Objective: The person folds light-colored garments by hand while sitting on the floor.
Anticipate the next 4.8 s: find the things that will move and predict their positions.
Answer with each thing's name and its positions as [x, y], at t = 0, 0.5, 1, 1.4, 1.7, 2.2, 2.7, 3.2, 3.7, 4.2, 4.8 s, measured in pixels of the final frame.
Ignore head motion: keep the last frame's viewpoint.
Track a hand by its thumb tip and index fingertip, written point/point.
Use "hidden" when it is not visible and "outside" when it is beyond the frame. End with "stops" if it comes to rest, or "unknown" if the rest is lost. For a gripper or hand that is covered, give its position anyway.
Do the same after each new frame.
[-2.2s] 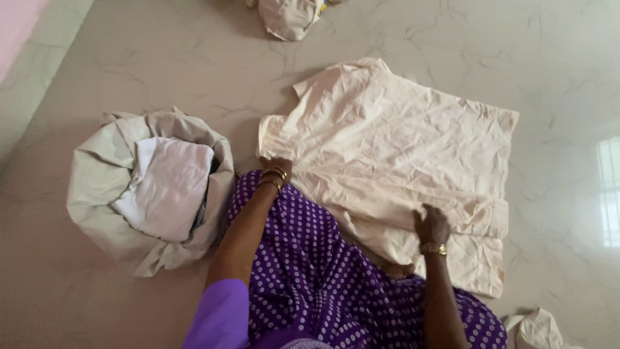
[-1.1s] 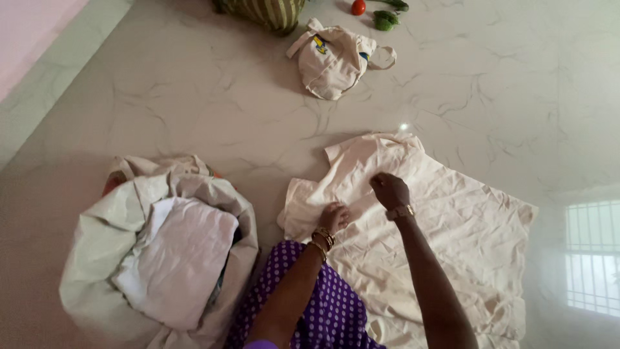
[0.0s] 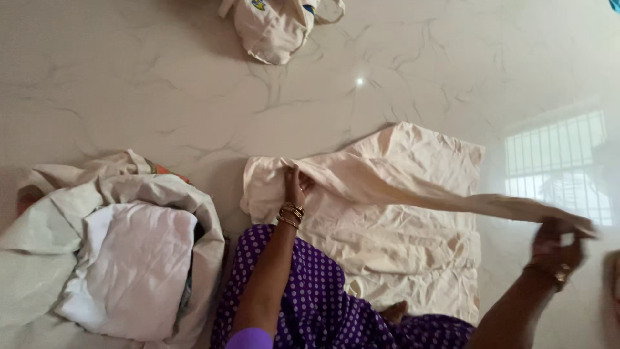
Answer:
cream long-sleeved shirt: [378, 213] [379, 217] [389, 228] [393, 232] [399, 237] [388, 226] [386, 225] [388, 228] [384, 230] [362, 217] [368, 216]
left hand: [297, 166]/[298, 166] [307, 179]/[307, 179] [295, 169]/[295, 172] [286, 182]/[282, 181] [360, 180]/[363, 176] [365, 148]/[362, 140] [321, 205]/[328, 192] [293, 217]/[282, 199] [239, 182]/[222, 182] [196, 142]/[185, 132] [310, 256]/[313, 251]
right hand: [540, 226]/[535, 222] [478, 278]/[502, 270] [536, 275]/[546, 279] [528, 289]/[541, 282] [525, 297]/[534, 285] [518, 282]/[533, 279] [486, 267]/[501, 271] [480, 278]/[484, 277] [433, 271]/[450, 261] [384, 267]/[389, 255] [448, 283]/[446, 278]

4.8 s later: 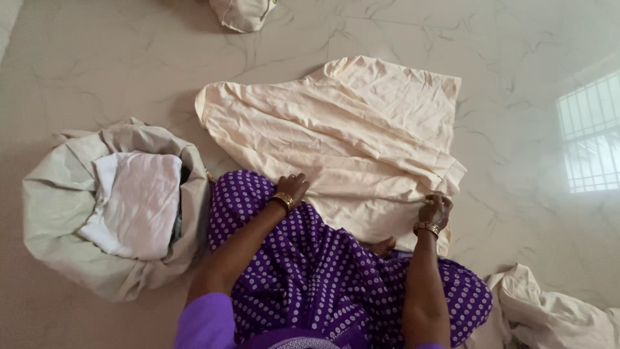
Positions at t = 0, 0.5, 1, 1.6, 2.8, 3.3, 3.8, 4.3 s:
cream long-sleeved shirt: [347, 147] [347, 150] [344, 150] [342, 152] [345, 150] [332, 151] [337, 143] [342, 145]
left hand: [302, 191]/[305, 188] [297, 195]/[296, 191] [295, 195]/[294, 192] [296, 190]/[295, 188] [314, 184]/[304, 164] [318, 155]/[314, 138] [333, 139]/[331, 124] [333, 143]/[328, 125]
right hand: [434, 198]/[431, 193] [432, 191]/[441, 189] [439, 197]/[457, 192] [444, 194]/[452, 193] [350, 191]/[360, 175] [407, 186]/[406, 181] [356, 149]/[364, 135] [412, 158]/[431, 152]

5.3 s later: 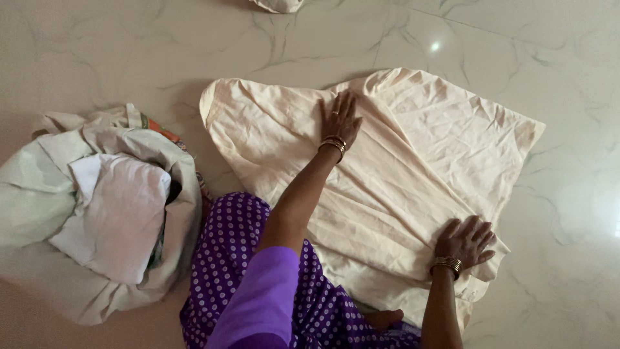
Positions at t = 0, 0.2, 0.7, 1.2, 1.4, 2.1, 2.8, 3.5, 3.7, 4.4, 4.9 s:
cream long-sleeved shirt: [373, 182] [366, 184] [359, 175] [358, 178] [359, 176] [358, 173] [362, 184] [380, 190] [369, 185] [356, 173] [362, 174]
left hand: [367, 123]/[361, 99] [375, 158]/[373, 134] [370, 164]/[371, 139] [365, 126]/[366, 106] [362, 123]/[357, 102] [386, 184]/[387, 155] [361, 185]/[359, 159] [318, 193]/[304, 171] [307, 188]/[297, 165] [315, 205]/[310, 179] [332, 223]/[330, 194]
right hand: [458, 220]/[477, 215] [452, 217]/[472, 212] [388, 177]/[404, 163] [420, 188]/[444, 184] [419, 188]/[443, 183] [416, 206]/[441, 200] [422, 235]/[448, 229] [347, 237]/[367, 219] [339, 240]/[358, 222] [389, 239]/[419, 237] [412, 251]/[440, 242]

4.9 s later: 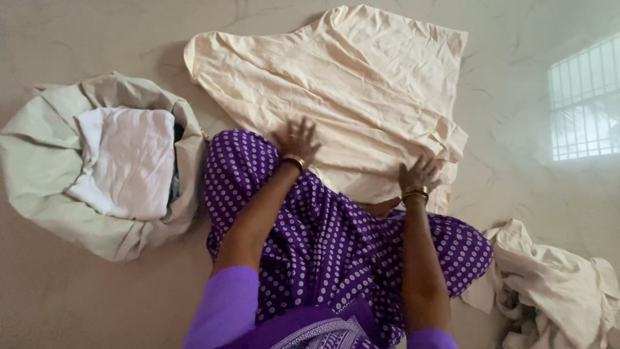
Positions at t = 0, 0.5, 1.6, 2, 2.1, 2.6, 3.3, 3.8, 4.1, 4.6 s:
cream long-sleeved shirt: [344, 102] [351, 109] [346, 99] [346, 87] [346, 89] [346, 87] [344, 84] [342, 79] [339, 80] [336, 79]
left hand: [326, 148]/[320, 125] [324, 168]/[320, 140] [322, 166]/[324, 164] [324, 131]/[319, 126] [322, 128]/[316, 124] [329, 102]/[318, 101] [354, 124]/[355, 104] [346, 129]/[347, 110] stops
right hand: [397, 162]/[418, 152] [399, 169]/[415, 156] [442, 191]/[447, 190] [458, 155]/[462, 156] [457, 151]/[461, 151] [454, 142]/[458, 142] [362, 130]/[367, 115] [351, 130]/[358, 115] [355, 132]/[367, 115] [400, 137]/[416, 122]

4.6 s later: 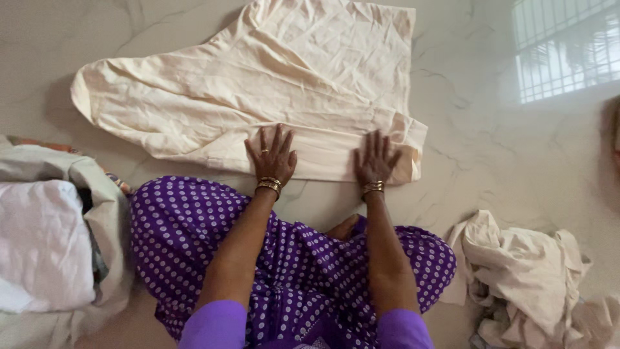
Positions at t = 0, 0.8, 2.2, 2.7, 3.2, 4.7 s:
cream long-sleeved shirt: [276, 95] [305, 107] [307, 105] [301, 95] [286, 107] [263, 104]
left hand: [294, 153]/[291, 131] [250, 135]/[244, 114] [256, 129]/[245, 106] [220, 98]/[207, 77] [241, 96]/[224, 77] [293, 130]/[285, 106]
right hand: [357, 150]/[372, 131] [379, 152]/[394, 139] [297, 139]/[311, 120] [298, 136]/[312, 116] [297, 139]/[308, 119] [334, 107]/[350, 91]

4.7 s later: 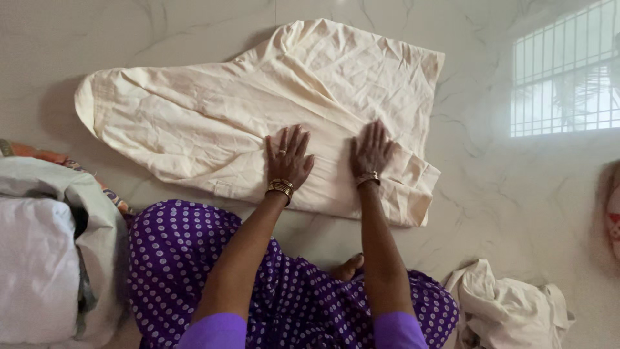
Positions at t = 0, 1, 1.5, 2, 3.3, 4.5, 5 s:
cream long-sleeved shirt: [283, 126] [288, 126] [306, 131] [302, 132] [303, 131] [278, 145] [283, 148]
left hand: [311, 158]/[306, 133] [310, 156]/[305, 131] [264, 119]/[252, 95] [306, 163]/[302, 137] [290, 96]/[284, 84] [260, 122]/[261, 118] [254, 133]/[257, 126]
right hand: [355, 138]/[373, 124] [356, 174]/[374, 158] [357, 171]/[377, 154] [352, 166]/[370, 151] [384, 132]/[392, 122] [414, 163]/[410, 161] [413, 180]/[410, 168]

